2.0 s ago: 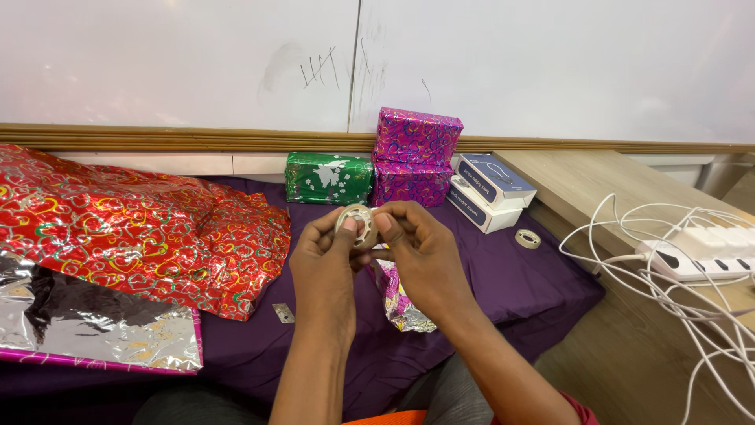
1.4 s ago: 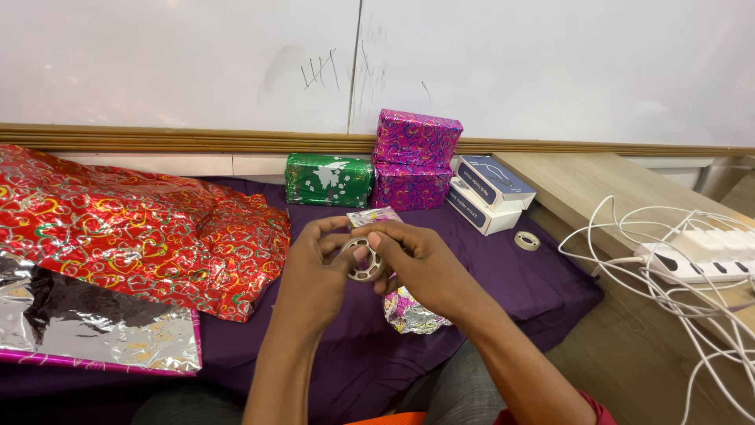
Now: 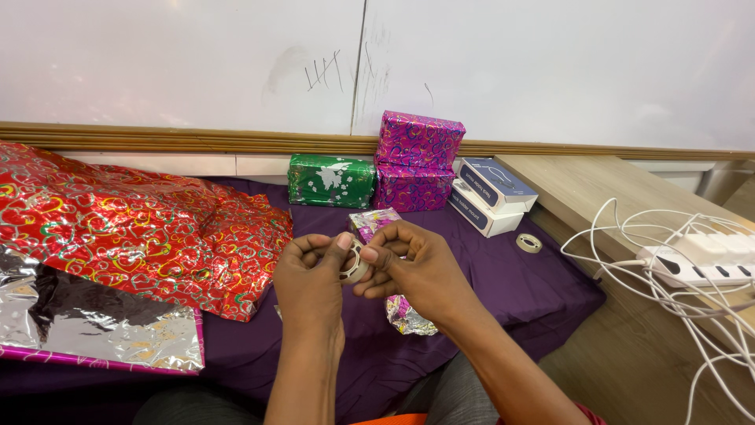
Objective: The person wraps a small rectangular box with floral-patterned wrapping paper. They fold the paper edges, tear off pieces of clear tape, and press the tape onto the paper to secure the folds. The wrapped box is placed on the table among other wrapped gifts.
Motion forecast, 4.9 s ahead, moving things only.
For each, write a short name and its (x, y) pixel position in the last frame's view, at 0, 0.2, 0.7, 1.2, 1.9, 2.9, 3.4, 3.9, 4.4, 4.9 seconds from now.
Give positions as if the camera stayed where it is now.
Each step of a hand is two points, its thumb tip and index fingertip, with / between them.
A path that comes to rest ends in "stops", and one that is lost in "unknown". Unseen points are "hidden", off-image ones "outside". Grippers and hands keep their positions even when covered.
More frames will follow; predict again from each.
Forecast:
clear tape roll with white core: (352, 260) (347, 255) (343, 256) (344, 256) (370, 262) (364, 259) (359, 255) (353, 245) (369, 267) (361, 264)
left hand: (345, 236)/(328, 237) (338, 234)/(321, 240) (332, 235)/(308, 252) (331, 236)/(309, 252) (365, 243)/(365, 246) (357, 240)/(354, 246) (350, 236)/(346, 243) (344, 229)/(342, 238) (362, 238)/(369, 246) (349, 240)/(355, 246)
right hand: (367, 245)/(366, 251) (363, 256)/(364, 246) (354, 256)/(359, 250) (356, 258)/(357, 250) (383, 249)/(383, 246) (379, 254)/(376, 246) (375, 251)/(376, 246) (364, 260)/(374, 243) (384, 253)/(382, 250) (373, 259)/(372, 251)

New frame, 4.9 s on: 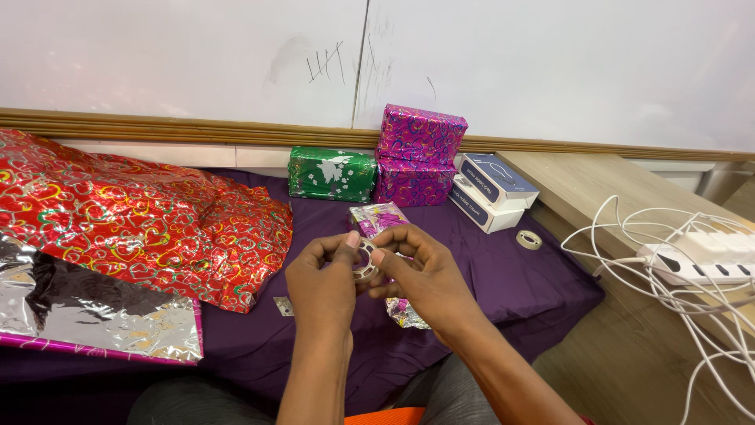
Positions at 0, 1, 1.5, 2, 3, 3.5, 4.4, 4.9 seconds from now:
clear tape roll with white core: (363, 260) (380, 260) (370, 253) (374, 260) (350, 265) (365, 258) (368, 262) (371, 265)
left hand: (352, 235)/(357, 242) (374, 241)/(374, 240) (359, 233)/(363, 237) (363, 240)/(368, 244) (339, 245)/(343, 249) (350, 234)/(349, 250) (371, 226)/(367, 243) (376, 229)/(372, 245)
right hand: (376, 255)/(374, 247) (398, 248)/(391, 241) (393, 238)/(384, 242) (394, 239)/(383, 243) (366, 269)/(365, 262) (377, 250)/(379, 244) (392, 237)/(380, 244) (390, 240)/(387, 250)

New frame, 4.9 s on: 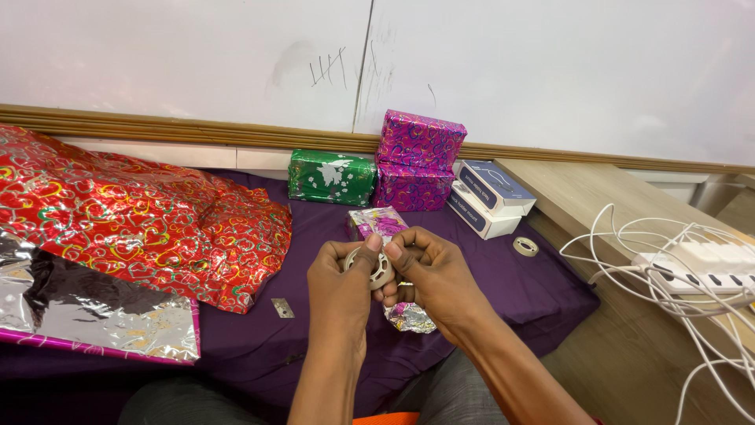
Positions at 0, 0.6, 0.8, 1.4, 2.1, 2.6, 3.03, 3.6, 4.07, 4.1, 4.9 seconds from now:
clear tape roll with white core: (370, 268) (368, 265) (368, 259) (367, 258) (370, 278) (361, 280) (378, 289) (392, 294) (384, 295) (385, 297) hidden
left hand: (376, 232)/(372, 248) (371, 232)/(368, 248) (372, 224)/(368, 240) (371, 224)/(369, 238) (383, 244)/(376, 260) (349, 254)/(352, 256) (391, 275)/(390, 266) (405, 291)/(395, 280) (404, 284)/(396, 273) (405, 282)/(399, 275) (417, 285)/(412, 305)
right hand: (389, 244)/(386, 254) (387, 242)/(384, 249) (388, 234)/(383, 243) (390, 236)/(385, 232) (394, 257)/(389, 268) (396, 273)/(393, 268) (391, 267)/(401, 259) (398, 275)/(398, 272) (405, 258)/(404, 254) (406, 259)/(405, 254) (424, 253)/(423, 246)

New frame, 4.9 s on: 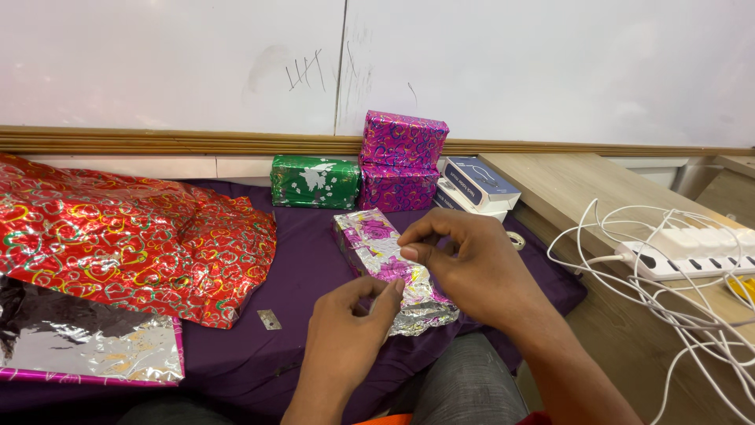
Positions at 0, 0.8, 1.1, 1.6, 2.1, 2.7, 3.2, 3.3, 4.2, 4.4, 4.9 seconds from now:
clear tape roll with white core: hidden (384, 351) (373, 358) (371, 352) (389, 342) (207, 332) (204, 327) (207, 327) (249, 312) (260, 310) (299, 270)
metal razor blade: (269, 319) (269, 319) (269, 319) (269, 319) (269, 319) hidden hidden hidden hidden (316, 262) (344, 198)
left hand: (400, 285)/(397, 305) (410, 320)/(412, 320) (411, 331)/(415, 312) (414, 339)/(413, 309) (425, 357)/(431, 322) (237, 330)/(201, 279) (233, 329)/(196, 280) (236, 327)/(200, 277) (278, 316)/(248, 266) (287, 313)/(259, 265) (328, 270)/(303, 224)
right hand: (405, 252)/(404, 245) (409, 270)/(403, 259) (409, 260)/(406, 262) (397, 272)/(392, 243) (386, 310)/(374, 308) (236, 367)/(229, 318) (285, 350)/(271, 314) (291, 350)/(275, 325) (290, 322)/(281, 304) (324, 249)/(322, 246) (367, 195)/(366, 189)

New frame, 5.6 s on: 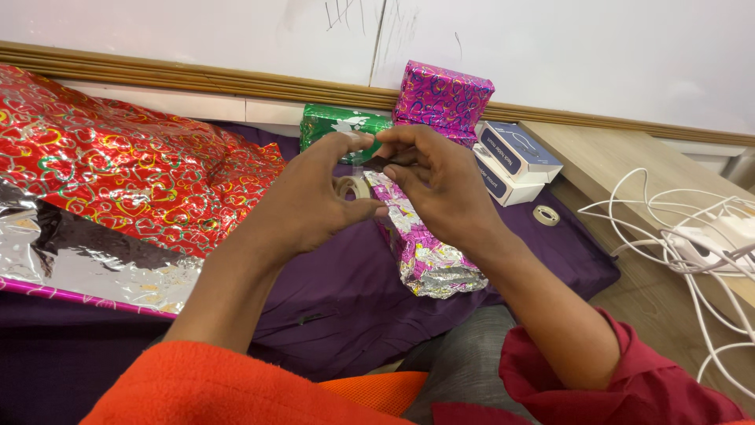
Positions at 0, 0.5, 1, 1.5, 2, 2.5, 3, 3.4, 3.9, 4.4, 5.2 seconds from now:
clear tape roll with white core: (353, 190) (362, 201) (346, 207) (353, 217) (351, 199) (317, 234) (290, 262) (271, 280) stops
box in silver and pink floral paper: (420, 234) (420, 234) (420, 234) (420, 234) (420, 234) (420, 234) (420, 234) (420, 234) (420, 234) (417, 231) (405, 188)
metal razor blade: (375, 162) (377, 169) (380, 176) (366, 195) (390, 215) (313, 273) stops
small piece of clear tape: hidden hidden (349, 172) (360, 176) (353, 135) (285, 194) (347, 179) (393, 195) (443, 220) (459, 193) (493, 118)
left hand: (382, 211)/(367, 139) (389, 220)/(375, 153) (371, 229)/(355, 164) (381, 234)/(372, 173) (377, 220)/(362, 150) (290, 276)/(288, 194) (357, 247)/(357, 166) (382, 254)/(408, 186) (427, 274)/(443, 227) (414, 248)/(388, 229) (385, 220)/(357, 177)
right hand: (384, 172)/(380, 141) (376, 183)/(373, 170) (398, 184)/(392, 175) (382, 198)/(376, 191) (402, 211)/(391, 203) (325, 269)/(321, 259) (377, 177)/(364, 181) (400, 191)/(394, 171) (453, 212)/(440, 212) (450, 217)/(471, 188) (437, 156)/(511, 117)

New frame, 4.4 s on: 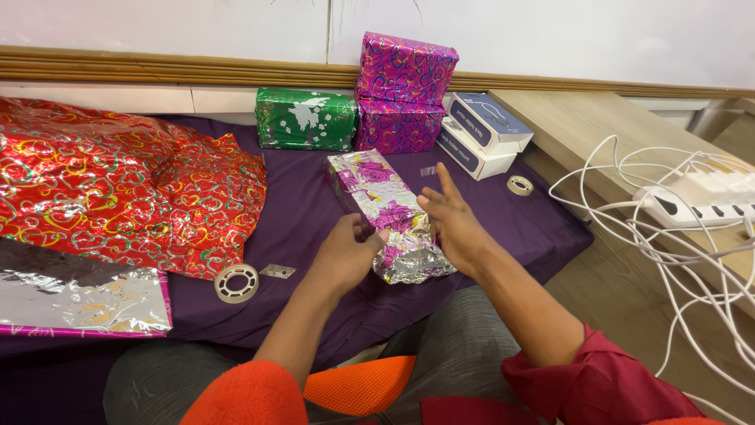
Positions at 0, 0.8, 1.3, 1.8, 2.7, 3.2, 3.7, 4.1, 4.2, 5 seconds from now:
box in silver and pink floral paper: (387, 215) (368, 171) (339, 191) (312, 197) (316, 201) (314, 201) (309, 203) (310, 205) (309, 205) (322, 196)
small piece of clear tape: (429, 171) (456, 88) (411, 73) (384, 118) (332, 69) (354, 69) (355, 109) (346, 132) (344, 134) (338, 157)
left hand: (386, 233)/(358, 215) (349, 207)/(318, 162) (343, 155)/(306, 83) (322, 162)/(310, 126) (326, 156)/(313, 149) (322, 163)/(315, 150) (312, 174)/(310, 146) (311, 154)/(309, 149) (310, 155)/(309, 149) (312, 185)/(319, 148)
right hand: (421, 197)/(442, 164) (400, 134)/(477, 85) (380, 152)/(431, 70) (396, 107)/(394, 99) (338, 137)/(355, 58) (341, 165)/(368, 62) (385, 123)/(370, 92) (356, 129)/(352, 116) (354, 134)/(352, 116) (339, 178)/(327, 146)

